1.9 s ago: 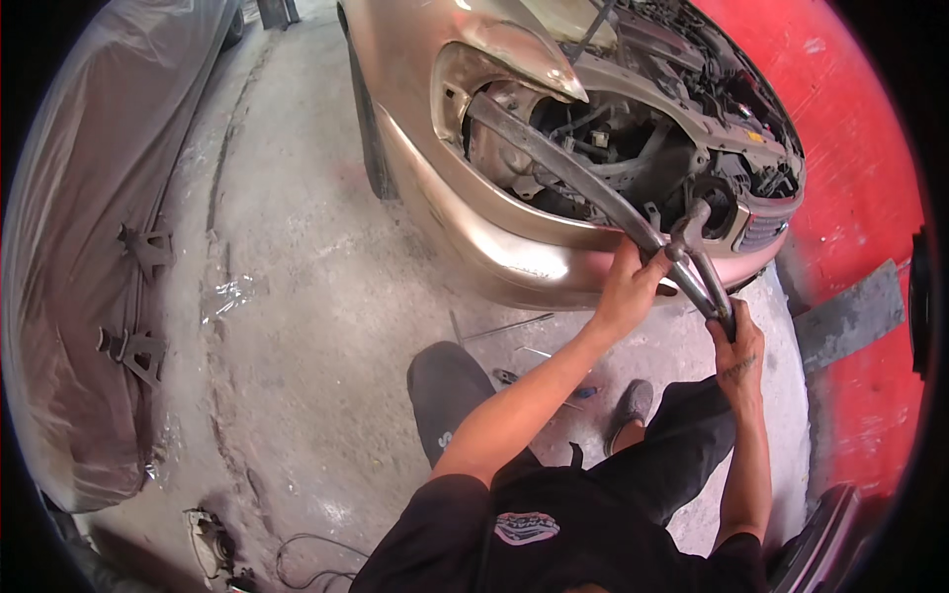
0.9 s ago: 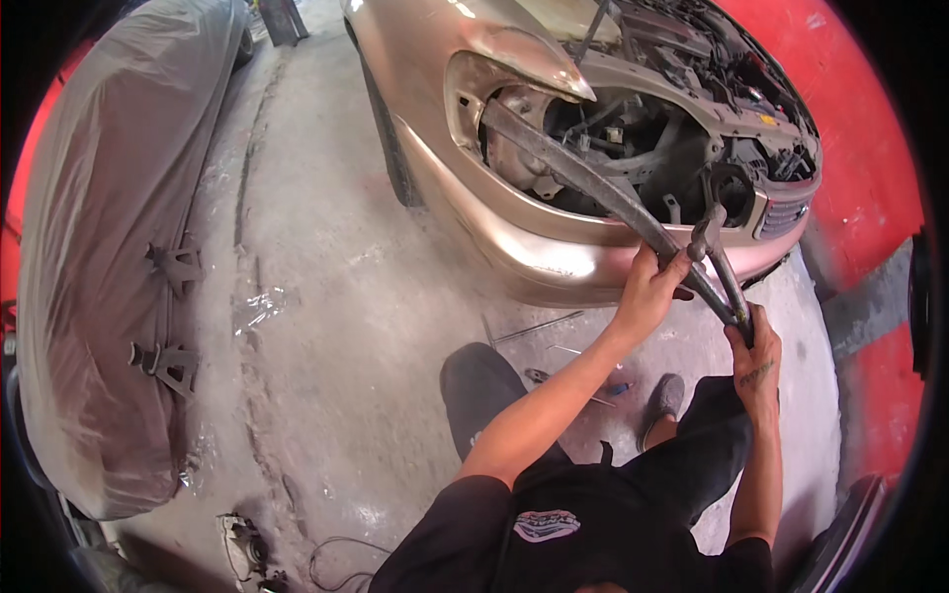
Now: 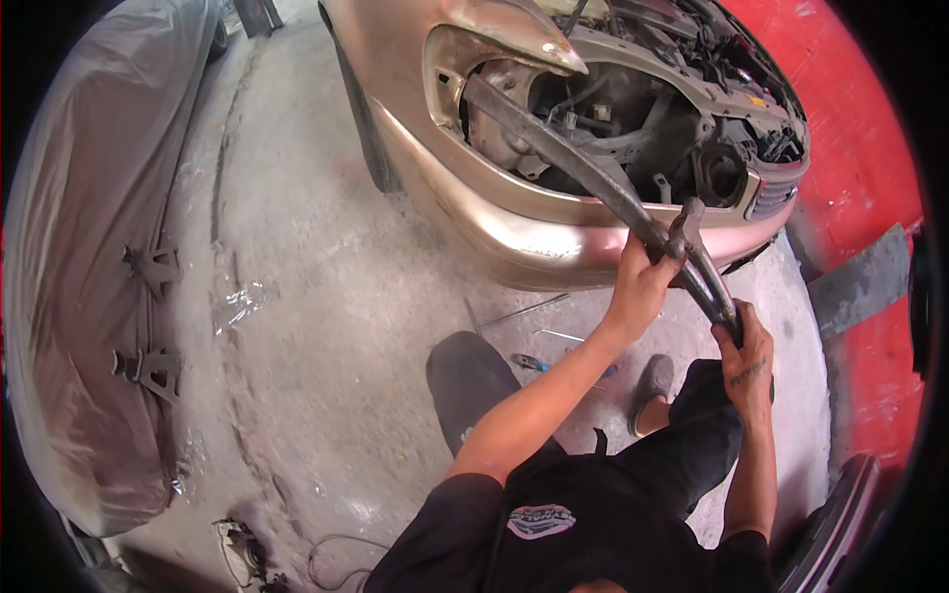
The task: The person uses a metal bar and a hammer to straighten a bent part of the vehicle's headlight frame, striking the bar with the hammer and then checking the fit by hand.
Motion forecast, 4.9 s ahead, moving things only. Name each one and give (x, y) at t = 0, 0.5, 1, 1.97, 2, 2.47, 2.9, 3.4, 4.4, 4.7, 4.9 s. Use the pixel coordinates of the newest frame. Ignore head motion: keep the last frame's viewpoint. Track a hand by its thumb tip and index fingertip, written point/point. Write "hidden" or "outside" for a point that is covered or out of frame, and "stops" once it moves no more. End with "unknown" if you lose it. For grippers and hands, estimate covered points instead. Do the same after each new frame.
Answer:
long flat metal pry bar: (605, 187) (603, 200) (598, 195) (603, 188) (602, 189) (595, 196) (585, 207) (605, 266) (409, 300) (443, 301) (458, 303)
metal-handled hammer: (707, 270) (716, 292) (719, 287) (716, 291) (715, 291) (712, 290) (694, 300) (703, 263) (540, 182) (504, 175) (544, 181)
left hand: (681, 248)/(669, 237) (685, 275)/(674, 262) (685, 269)/(672, 255) (679, 257)/(671, 245) (680, 259)/(672, 246) (673, 252)/(665, 240) (663, 257)/(653, 260) (608, 362)/(594, 351) (360, 348)/(362, 354) (383, 367)/(378, 350) (391, 376)/(379, 346)
right hand: (721, 331)/(729, 306) (716, 353)/(730, 330) (716, 349)/(729, 328) (707, 352)/(721, 331) (709, 353)/(722, 332) (712, 346)/(725, 323) (697, 366)/(706, 340) (692, 298)/(676, 280) (514, 185)/(496, 194) (494, 186)/(476, 203) (525, 182)/(506, 197)

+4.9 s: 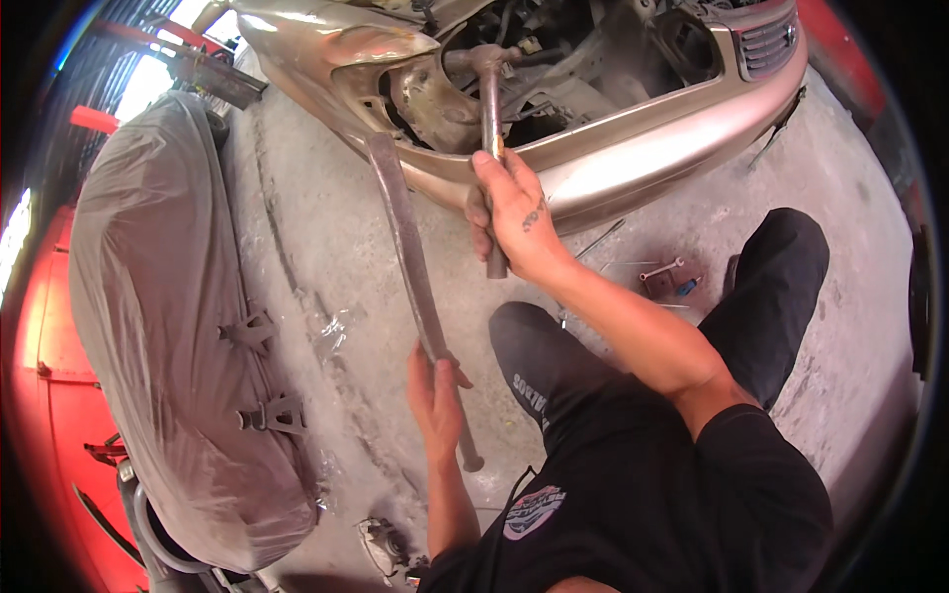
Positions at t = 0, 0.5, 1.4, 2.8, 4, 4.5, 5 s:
long flat metal pry bar: (421, 296) (409, 323) (443, 372) (465, 382) (493, 366) stops
metal-handled hammer: (492, 145) (507, 140) (520, 144) (497, 150) (560, 85) (558, 88) (472, 147)
small flat metal block: (666, 280) (666, 280) (666, 280) hidden (659, 294) (493, 279) (338, 154)
left hand: (441, 359)/(429, 335) (432, 369)/(416, 347) (457, 389)/(450, 376) (474, 392)/(459, 382) (673, 289)/(668, 280) (483, 287)/(478, 272) (349, 144)/(335, 160)
right hand: (471, 157)/(468, 175) (467, 157)/(462, 175) (481, 155)/(477, 172) (490, 177)/(504, 190) (569, 112)/(581, 121) (561, 107)/(569, 128) (465, 149)/(458, 177)

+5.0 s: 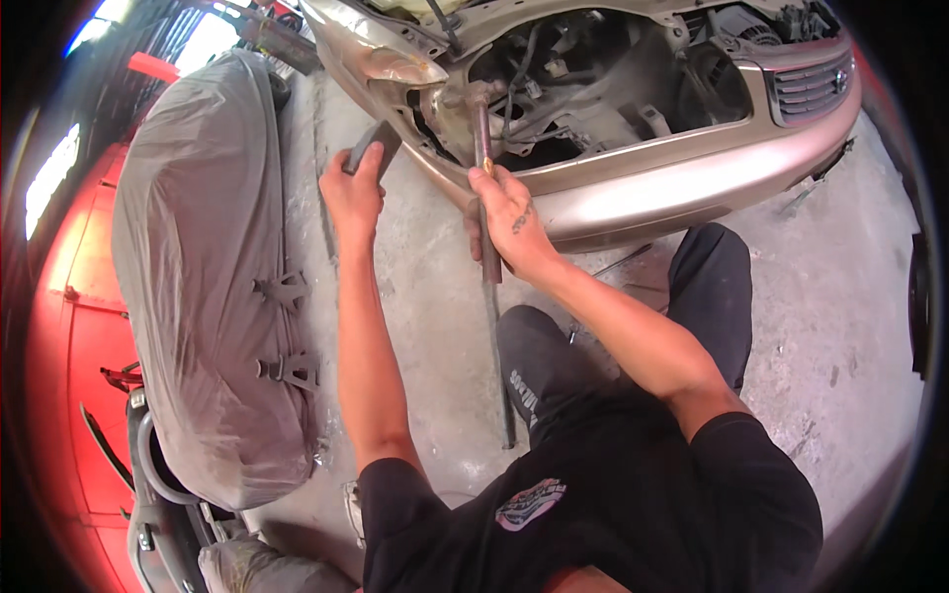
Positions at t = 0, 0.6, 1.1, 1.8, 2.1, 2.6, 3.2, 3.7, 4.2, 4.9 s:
metal-handled hammer: (485, 163) (473, 165) (500, 160) (466, 167) (459, 173) (462, 166) (477, 164) (461, 166) (525, 151) (595, 124)
small flat metal block: (372, 150) (395, 137) (396, 136) (390, 137) (388, 143) (370, 150) (375, 151) (371, 160) (395, 227) (527, 364)
left hand: (381, 144)/(369, 155) (386, 141)/(380, 155) (390, 136)/(382, 149) (389, 135)/(378, 148) (393, 138)/(382, 147) (397, 131)/(389, 144) (395, 133)/(390, 146) (404, 138)/(393, 148) (420, 215)/(424, 220) (525, 353)/(523, 356)
right hand: (476, 165)/(471, 189) (462, 171)/(460, 191) (469, 173)/(467, 191) (454, 176)/(457, 195) (446, 181)/(448, 201) (450, 168)/(448, 185) (466, 165)/(458, 183) (447, 172)/(444, 189) (522, 188)/(537, 175) (597, 159)/(613, 144)

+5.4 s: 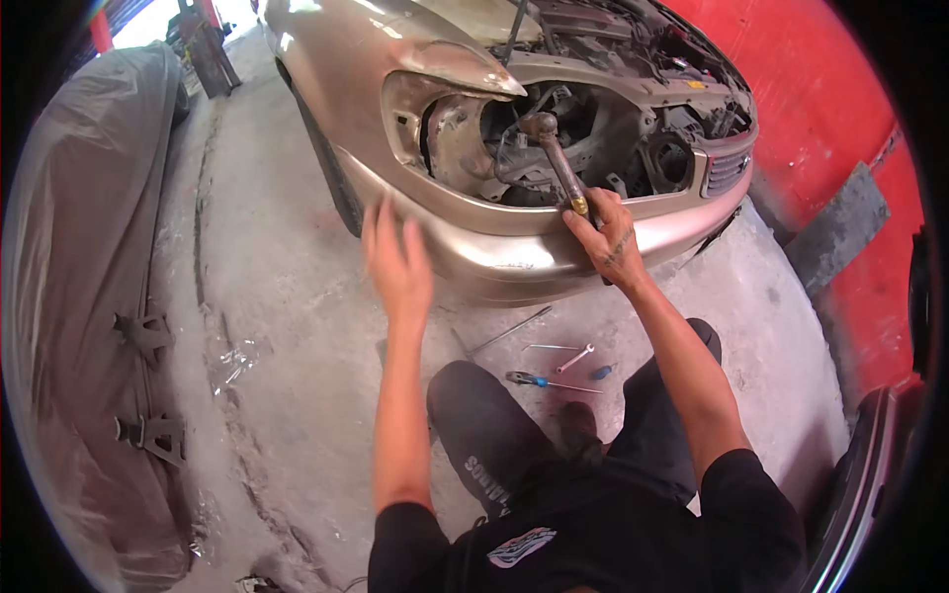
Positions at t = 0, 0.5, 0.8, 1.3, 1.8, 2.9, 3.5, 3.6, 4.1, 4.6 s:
long flat metal pry bar: (381, 356) (381, 356) (381, 356) (405, 436) (436, 413) (618, 284) (646, 265) (647, 263) (649, 271) (648, 263)
metal-handled hammer: (571, 187) (570, 186) (561, 179) (560, 188) (545, 208) (570, 258) (599, 222) (597, 233) (696, 198) (620, 222)
left hand: (409, 225)/(388, 203) (442, 150)/(414, 123) (402, 358)/(381, 349) (420, 466)/(405, 465) (497, 499)/(468, 489) (618, 314)/(575, 319) (652, 328)/(621, 324) (653, 327)/(623, 322) (657, 336)/(629, 334) (661, 334)/(627, 334)
right hand: (568, 217)/(578, 207) (565, 215)/(576, 203) (566, 213)/(576, 203) (559, 216)/(567, 206) (552, 233)/(558, 214) (586, 287)/(564, 278) (614, 244)/(583, 242) (613, 245)/(586, 252) (689, 198)/(674, 192) (630, 249)/(618, 256)

